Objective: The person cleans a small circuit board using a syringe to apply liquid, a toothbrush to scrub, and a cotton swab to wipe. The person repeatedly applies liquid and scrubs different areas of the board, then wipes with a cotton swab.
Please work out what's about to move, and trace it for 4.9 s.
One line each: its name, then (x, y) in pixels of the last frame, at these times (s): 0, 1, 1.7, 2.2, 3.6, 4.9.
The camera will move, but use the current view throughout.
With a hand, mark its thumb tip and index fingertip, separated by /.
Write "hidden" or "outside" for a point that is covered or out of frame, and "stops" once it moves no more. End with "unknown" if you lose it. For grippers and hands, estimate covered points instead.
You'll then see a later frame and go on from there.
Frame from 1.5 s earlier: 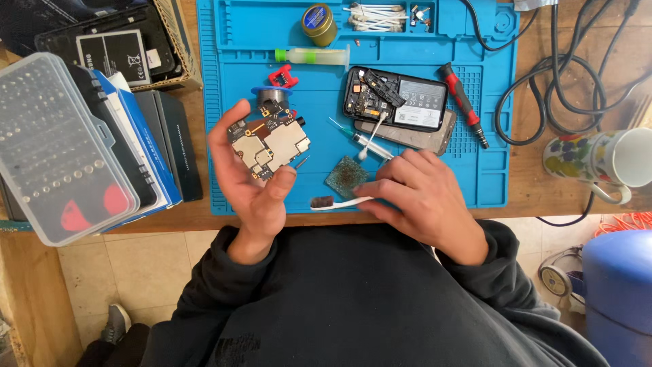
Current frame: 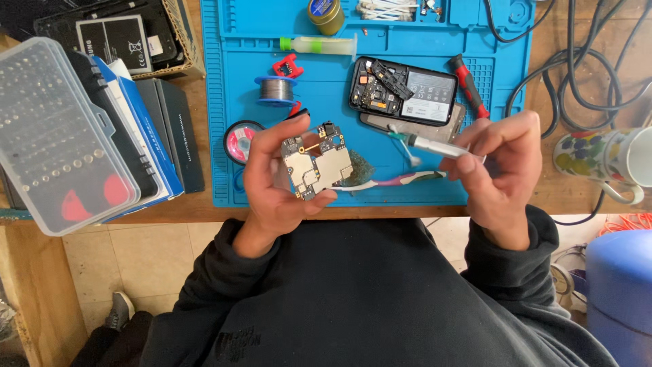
small circuit board with metal shields: (317, 163) (336, 177) (324, 179) (327, 180) stops
clear syringe with green needle hub: (438, 147) (379, 132) (407, 129) (399, 190) (390, 190) (388, 192)
left hand: (329, 197)/(296, 125) (346, 214)/(325, 141) (347, 211)/(324, 137) (350, 209)/(330, 137) (347, 214)/(327, 139) (353, 214)/(332, 142)
right hand: (464, 154)/(486, 151) (365, 169)/(405, 141) (412, 168)/(431, 142) (418, 199)/(434, 177) (405, 190)/(427, 175) (398, 195)/(427, 180)

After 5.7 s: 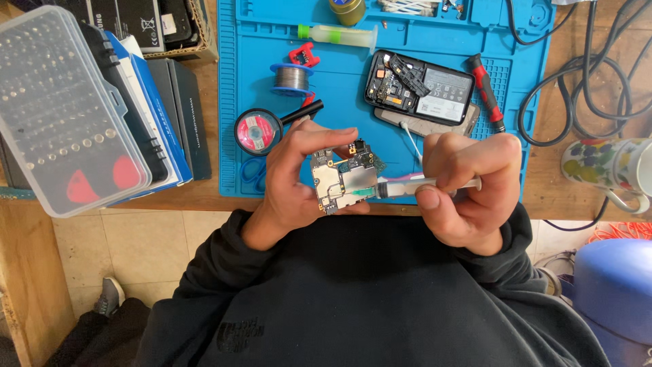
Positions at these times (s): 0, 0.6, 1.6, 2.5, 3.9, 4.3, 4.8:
small circuit board with metal shields: (344, 178) (344, 179) (345, 181) (345, 178) (346, 194) stops
clear syringe with green needle hub: (415, 188) (417, 191) (425, 185) (433, 188) (451, 180) (455, 178) (470, 173)
left hand: (366, 211)/(349, 135) (365, 211)/(349, 134) (364, 217)/(352, 137) (367, 212)/(350, 136) (363, 228)/(356, 155) stops
right hand: (425, 192)/(455, 178) (429, 193)/(460, 183) (438, 187)/(469, 174) (442, 192)/(470, 189) (461, 177)/(496, 172) (467, 177)/(507, 171) (480, 167)/(524, 168)

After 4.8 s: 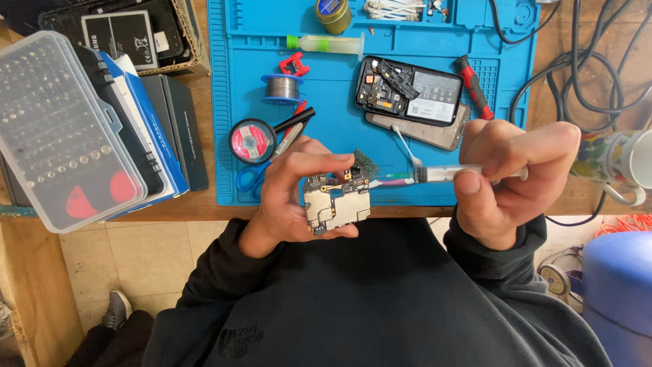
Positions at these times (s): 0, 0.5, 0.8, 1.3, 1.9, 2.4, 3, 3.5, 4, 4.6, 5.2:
clear syringe with green needle hub: (455, 173) (455, 172) (453, 176) (433, 200) (437, 196) (426, 194) (425, 172) (436, 181) (418, 180) (426, 178) (432, 176)
left hand: (354, 234)/(344, 162) (350, 236)/(342, 162) (350, 235)/(339, 161) (349, 227)/(338, 150) (349, 228)/(336, 152) (360, 224)/(346, 152) (363, 226)/(348, 154) (361, 226)/(348, 153) (364, 227)/(350, 158) stops
right hand: (464, 168)/(507, 166) (462, 167)/(500, 167) (462, 170)/(501, 168) (439, 201)/(472, 192) (446, 197)/(478, 185) (432, 195)/(468, 182) (434, 168)/(472, 166) (451, 181)/(488, 173) (429, 181)/(461, 173) (435, 176)/(469, 170) (442, 173)/(477, 169)

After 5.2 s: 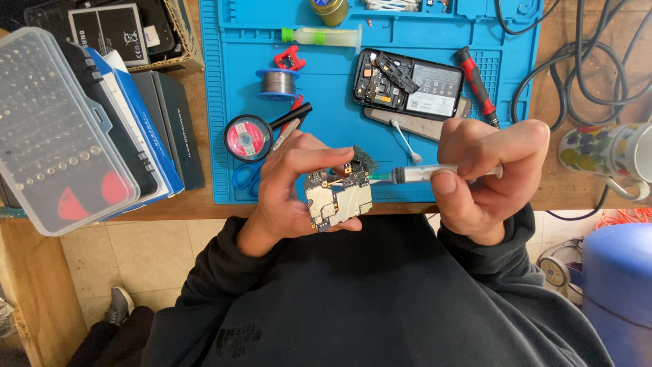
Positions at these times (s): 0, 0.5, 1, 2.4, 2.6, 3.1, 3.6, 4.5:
clear syringe with green needle hub: (432, 173) (444, 174) (408, 183) (420, 177) (417, 178) (422, 179) (430, 172) (435, 169)
right hand: (442, 170)/(478, 165) (454, 171)/(491, 166) (414, 190)/(448, 172) (429, 178)/(466, 169) (423, 180)/(460, 169) (432, 181)/(468, 170) (438, 170)/(476, 163) (442, 168)/(482, 163)

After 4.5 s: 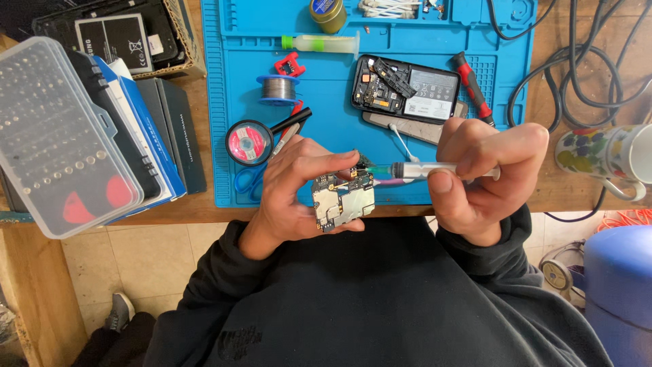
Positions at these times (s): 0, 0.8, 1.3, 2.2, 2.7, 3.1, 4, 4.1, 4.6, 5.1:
small circuit board with metal shields: (343, 198) (343, 196) (343, 193) (343, 192) (312, 174) (313, 174) (330, 184) (333, 184) (339, 184) (334, 185)
clear syringe with green needle hub: (431, 170) (445, 172) (448, 177) (412, 178) (412, 168) (400, 153) stops
pink and white toothbrush: (390, 182) (390, 182) (390, 182) (390, 182) (390, 182) (390, 181) (387, 166) (372, 204) (368, 196) (387, 170)
left hand: (363, 228)/(350, 160) (365, 221)/(348, 157) (364, 222)/(347, 154) (366, 219)/(349, 150) (334, 204)/(309, 132) (333, 209)/(312, 132) (350, 217)/(334, 144) (360, 221)/(342, 147) (365, 217)/(351, 144) (355, 220)/(341, 148)
right hand: (439, 170)/(478, 165) (449, 170)/(490, 169) (458, 178)/(498, 173) (418, 184)/(447, 181) (404, 180)/(419, 166) (388, 183)/(391, 172) (417, 182)/(419, 158) (402, 199)/(398, 183) (401, 196)/(396, 179) (422, 180)/(424, 159)

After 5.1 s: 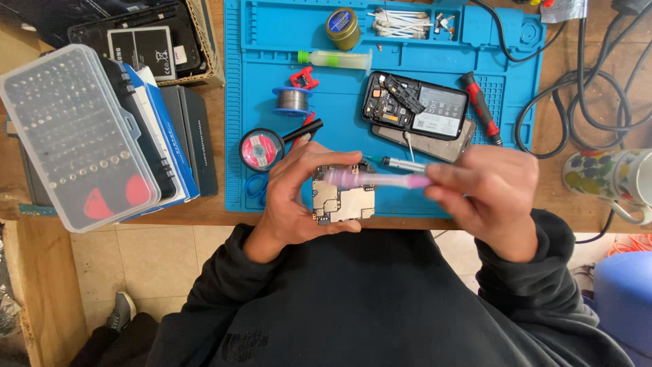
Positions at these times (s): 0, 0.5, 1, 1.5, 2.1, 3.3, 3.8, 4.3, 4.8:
pink and white toothbrush: (395, 180) (381, 198) (380, 216) (416, 209) (405, 196) (393, 181) (384, 226) (417, 191) (417, 187)
left hand: (362, 228)/(351, 158) (365, 227)/(357, 159) (364, 224)/(359, 160) (358, 227)/(349, 155) (369, 237)/(359, 159) (363, 234)/(355, 167) (355, 233)/(345, 158) (355, 237)/(348, 167) (357, 241)/(351, 170)
right hand: (430, 192)/(432, 172) (411, 206)/(417, 187) (412, 223)/(412, 198) (447, 215)/(449, 195) (428, 199)/(426, 186) (425, 194)/(433, 175) (416, 229)/(413, 207) (448, 200)/(457, 180) (448, 196)/(456, 177)

